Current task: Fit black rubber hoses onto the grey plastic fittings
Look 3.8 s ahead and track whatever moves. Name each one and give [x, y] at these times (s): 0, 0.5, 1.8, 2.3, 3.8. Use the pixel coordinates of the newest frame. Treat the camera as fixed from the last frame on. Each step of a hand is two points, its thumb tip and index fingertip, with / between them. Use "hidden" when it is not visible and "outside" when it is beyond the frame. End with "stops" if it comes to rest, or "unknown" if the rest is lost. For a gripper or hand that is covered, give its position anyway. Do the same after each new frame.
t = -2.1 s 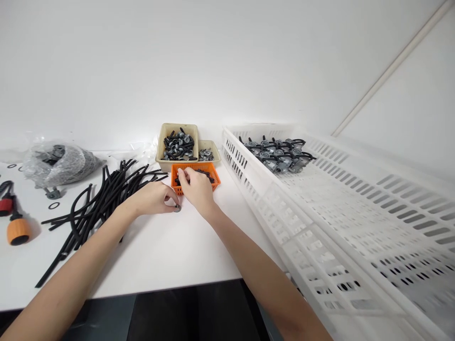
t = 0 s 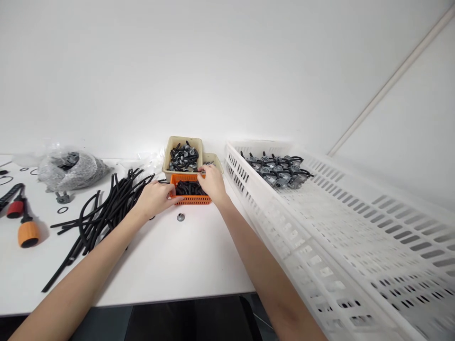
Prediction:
left hand: [182, 194]/[172, 197] [183, 194]/[172, 197] [179, 191]/[175, 191] [187, 195]/[187, 198] [187, 198]/[174, 202]
right hand: [200, 173]/[197, 171] [202, 168]/[199, 168] [186, 203]/[170, 196] [188, 197]/[178, 203] [184, 195]/[176, 206]

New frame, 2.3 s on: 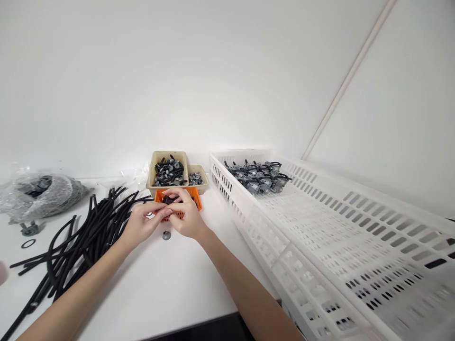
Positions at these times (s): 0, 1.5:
left hand: [169, 210]/[170, 213] [170, 213]/[157, 219]

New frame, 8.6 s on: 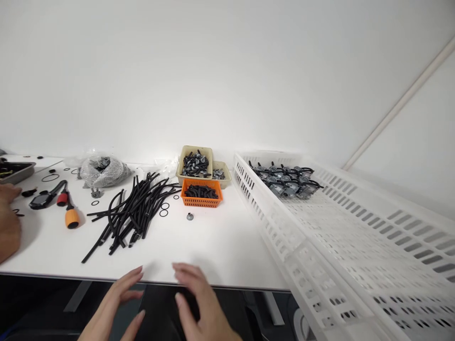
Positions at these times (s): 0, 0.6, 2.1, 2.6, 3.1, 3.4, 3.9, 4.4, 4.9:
left hand: [143, 306]/[144, 270] [188, 186]/[189, 184] [188, 196]/[190, 190] [191, 199]/[193, 192] [189, 198]/[190, 194] [188, 197]/[188, 197] [183, 194]/[183, 203] [189, 199]/[191, 192] [189, 199]/[193, 192]
right hand: [181, 295]/[169, 277] [216, 176]/[212, 175] [194, 193]/[192, 193] [194, 190]/[195, 201] [193, 191]/[192, 200] [189, 192]/[191, 202] [186, 193]/[189, 203] [194, 190]/[193, 199] [194, 194]/[188, 200]

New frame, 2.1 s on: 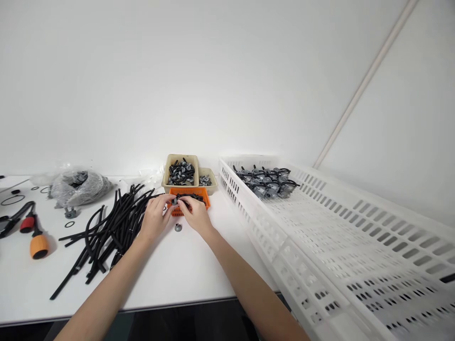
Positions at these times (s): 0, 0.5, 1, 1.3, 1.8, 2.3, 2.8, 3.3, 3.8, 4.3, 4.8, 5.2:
left hand: [173, 205]/[175, 198] [176, 207]/[179, 200] [175, 207]/[176, 202] [174, 205]/[173, 205] [168, 203]/[169, 212] [175, 208]/[176, 200] [175, 208]/[179, 200] [175, 204]/[173, 207] [170, 199]/[174, 208] [171, 200]/[175, 209] [175, 207]/[177, 199] [176, 208]/[175, 206]
right hand: [180, 201]/[177, 201] [179, 198]/[181, 209] [178, 198]/[178, 208] [174, 200]/[176, 210] [170, 202]/[174, 212] [178, 198]/[179, 207] [179, 201]/[174, 209] [174, 203]/[176, 213] [174, 202]/[176, 209] [173, 203]/[176, 209] [178, 197]/[178, 208] [175, 202]/[176, 211]

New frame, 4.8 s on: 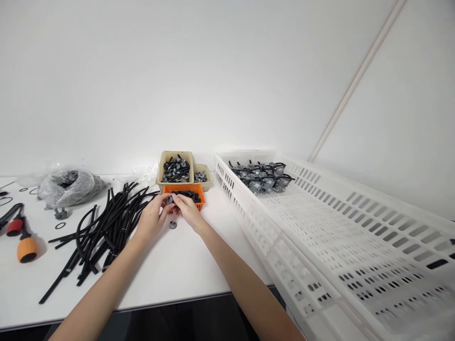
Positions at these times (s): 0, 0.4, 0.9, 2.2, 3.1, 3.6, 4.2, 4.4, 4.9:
right hand: [171, 194]/[172, 205] [169, 199]/[170, 208] [166, 198]/[167, 206] [165, 201]/[168, 211] [171, 196]/[169, 203] [169, 198]/[169, 205] stops

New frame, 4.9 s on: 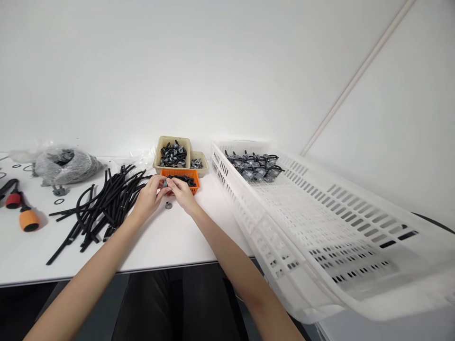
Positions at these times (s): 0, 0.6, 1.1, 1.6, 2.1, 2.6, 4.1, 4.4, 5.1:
round grey plastic fitting: [164, 184] [165, 186] [169, 190] [169, 189] [170, 191] [171, 190] [171, 190] [169, 188] [169, 186]
right hand: [166, 179]/[168, 188] [165, 185]/[166, 191] [169, 190]/[168, 192] [169, 190]/[170, 192] [172, 192]/[170, 191] [172, 193]/[169, 191] [174, 192]/[169, 189] stops

